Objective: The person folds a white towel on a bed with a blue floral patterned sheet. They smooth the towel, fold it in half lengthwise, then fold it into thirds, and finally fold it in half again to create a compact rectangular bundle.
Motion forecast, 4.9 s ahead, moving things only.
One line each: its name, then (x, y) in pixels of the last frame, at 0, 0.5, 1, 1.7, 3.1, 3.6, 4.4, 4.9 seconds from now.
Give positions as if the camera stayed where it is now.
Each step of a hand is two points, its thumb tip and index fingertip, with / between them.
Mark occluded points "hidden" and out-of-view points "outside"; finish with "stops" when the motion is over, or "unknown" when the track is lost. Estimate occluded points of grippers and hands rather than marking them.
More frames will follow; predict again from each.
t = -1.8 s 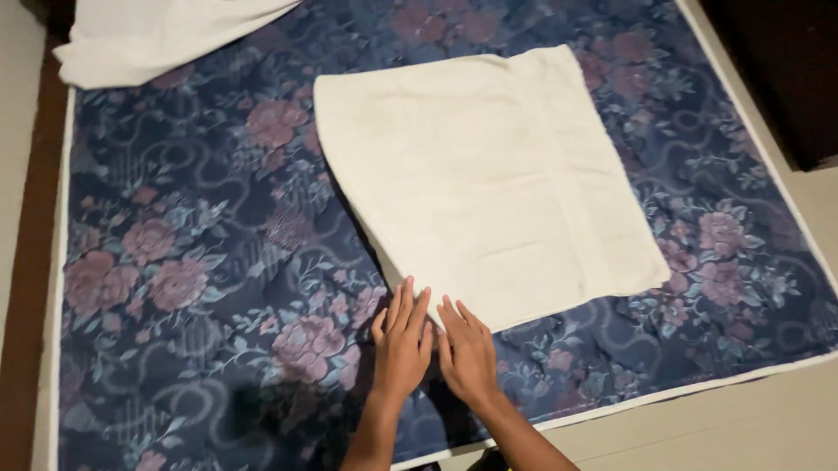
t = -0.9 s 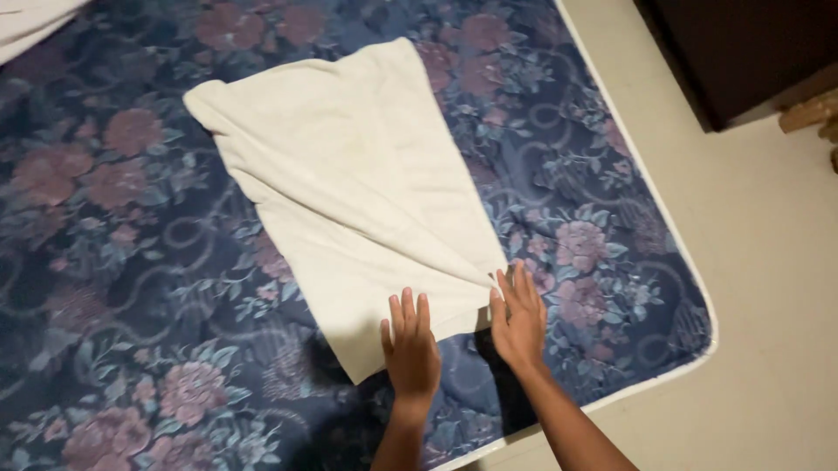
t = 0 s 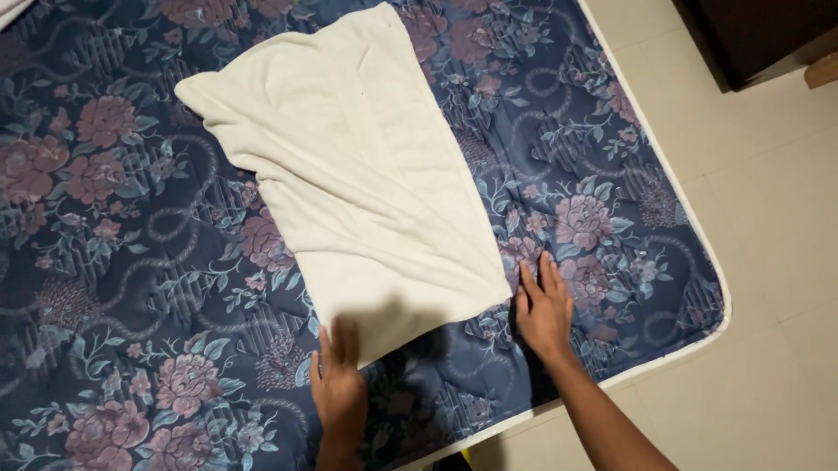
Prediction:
white towel: (367, 183) (359, 182) (368, 186) (359, 186) (366, 158) (364, 161) (361, 174) (370, 170)
left hand: (347, 364)/(347, 321) (356, 368)/(353, 331) (344, 355)/(327, 324) (306, 258)/(277, 229) (310, 201)/(291, 182) (304, 197)/(274, 172) (371, 284)/(338, 266) (372, 284)/(341, 261)
right hand: (521, 292)/(523, 263) (481, 316)/(489, 275) (479, 297)/(476, 268) (385, 190)/(371, 162) (403, 82)/(360, 62) (405, 120)/(378, 83) (394, 182)/(355, 165) (458, 168)/(433, 140)

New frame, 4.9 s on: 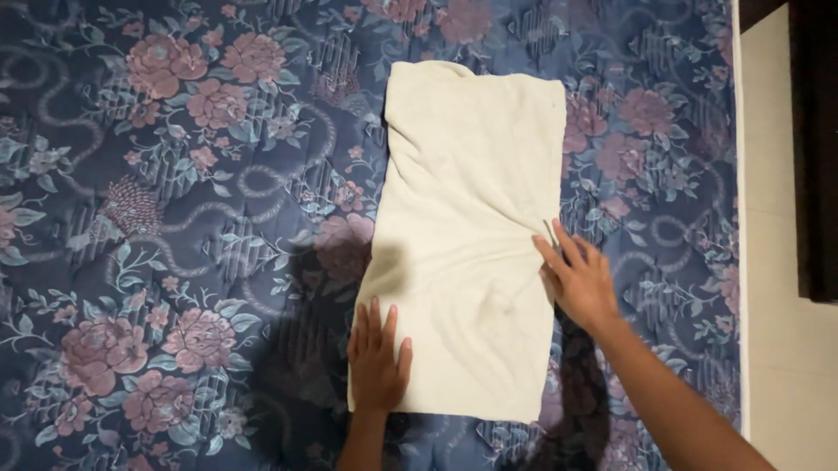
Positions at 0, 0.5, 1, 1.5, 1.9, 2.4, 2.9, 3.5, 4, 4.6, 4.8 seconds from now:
white towel: (465, 238) (464, 236) (465, 238) (466, 245) (471, 254) (469, 255) (465, 266) (465, 266) (465, 266) (462, 260) (460, 248)
left hand: (408, 343)/(392, 308) (408, 338)/(392, 303) (410, 339)/(396, 304) (413, 346)/(399, 310) (409, 431)/(416, 374) (405, 439)/(404, 390) outside (413, 440)/(406, 418) (440, 314)/(422, 269) (493, 262)/(471, 229) (503, 245)/(478, 220)
right hand: (543, 274)/(537, 239) (527, 329)/(490, 295) (545, 372)/(545, 331) (551, 430)/(523, 385) (541, 425)/(531, 388) (538, 441)/(527, 393) outside outside/(709, 435) (659, 332)/(658, 267) (614, 249)/(611, 205) (585, 224)/(577, 185)

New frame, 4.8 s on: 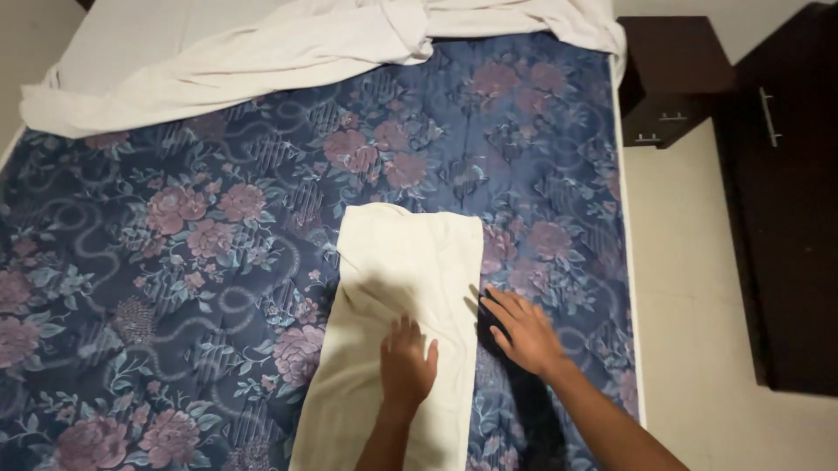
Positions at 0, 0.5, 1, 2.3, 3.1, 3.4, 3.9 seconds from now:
white towel: (399, 347) (400, 318) (403, 304) (404, 301) (407, 300) (405, 298) (399, 312)
left hand: (434, 345)/(414, 324) (455, 291)/(430, 267) (412, 287)/(409, 262) (401, 274)/(382, 259) (468, 282)/(457, 249) (479, 299)/(458, 261) (471, 338)/(442, 310)
right hand: (494, 331)/(486, 299) (451, 280)/(442, 253) (424, 260)/(413, 232) (425, 254)/(417, 230) (483, 244)/(466, 220) (485, 253)/(473, 227) (475, 314)/(452, 287)

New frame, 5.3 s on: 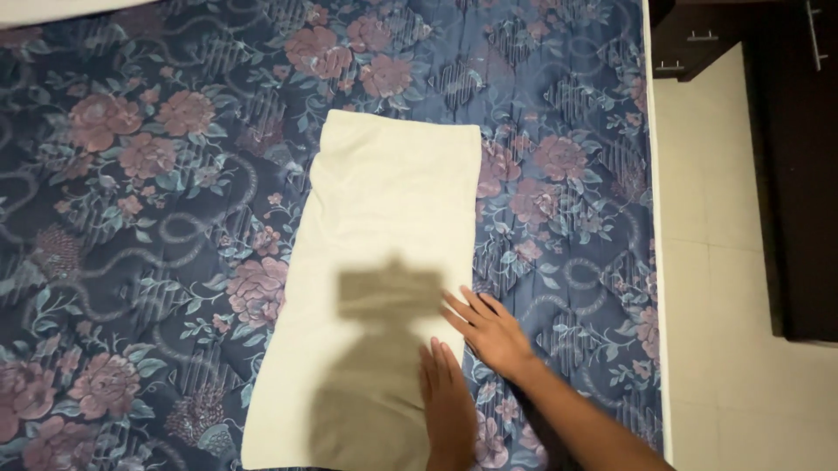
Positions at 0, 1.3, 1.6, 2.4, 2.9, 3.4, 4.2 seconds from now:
white towel: (377, 288) (380, 280) (388, 284) (388, 291) (411, 320) (415, 321) (417, 333)
left hand: (457, 382)/(441, 346) outside/(379, 434) outside/(287, 416) (288, 467)/(288, 428) outside outside (281, 412)/(280, 373)
right hand: (468, 335)/(442, 307) (462, 444)/(427, 408) (466, 469)/(445, 429) outside/(439, 449) outside/(512, 459) outside/(507, 460) (426, 442)/(451, 397)

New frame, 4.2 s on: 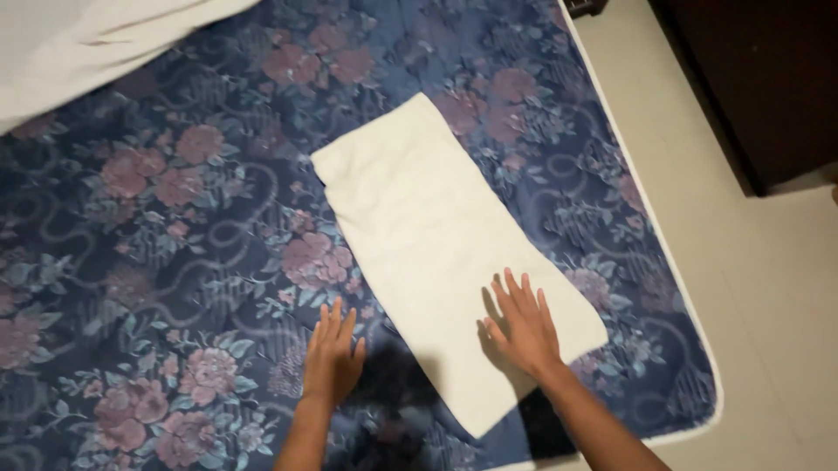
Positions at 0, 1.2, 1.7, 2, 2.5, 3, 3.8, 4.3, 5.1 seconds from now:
white towel: (445, 259) (445, 259) (453, 251) (452, 247) (452, 248) (446, 241) (436, 235) (439, 235) (444, 242)
left hand: (363, 340)/(352, 309) (313, 205)/(308, 181) (326, 182)/(327, 178) (306, 160)/(307, 162) (316, 160)/(313, 160) (340, 191)/(343, 164) (372, 173)/(365, 137) (375, 179)/(365, 142) (404, 217)/(405, 185)
right hand: (488, 323)/(495, 282) (344, 256)/(368, 220) (351, 256)/(372, 223) (354, 261)/(375, 228) (354, 261)/(374, 229) (351, 253)/(370, 221) (378, 166)/(379, 140) (416, 128)/(431, 105) (412, 220)/(421, 193)

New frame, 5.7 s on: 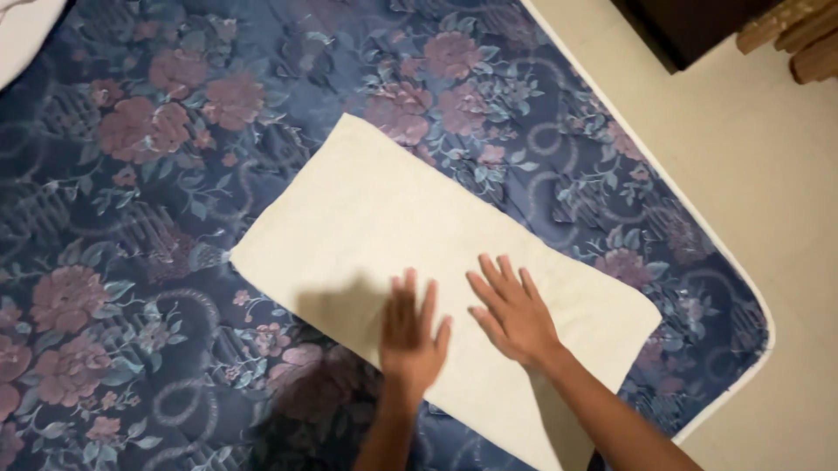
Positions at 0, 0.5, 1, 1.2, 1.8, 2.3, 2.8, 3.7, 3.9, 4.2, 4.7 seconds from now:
white towel: (439, 281) (442, 290) (433, 288) (433, 285) (437, 288) (445, 292) (448, 288) (451, 291) (453, 294) (434, 282) (419, 260)
left hand: (448, 316)/(427, 279) (487, 352)/(476, 315) (566, 387)/(551, 348) (573, 388)/(559, 348) (611, 434)/(570, 379) (594, 407)/(562, 368) (564, 388)/(554, 362) (543, 429)/(531, 385) (537, 437)/(522, 402) (491, 403)/(476, 392) (423, 345)/(396, 338)
right hand: (476, 312)/(471, 273) (530, 316)/(533, 278) (574, 305)/(573, 268) (574, 309)/(574, 271) (607, 345)/(599, 303) (635, 359)/(612, 309) (631, 337)/(613, 305) (631, 319)/(597, 318) (638, 327)/(600, 318) (593, 286)/(564, 280) (519, 235)/(498, 220)

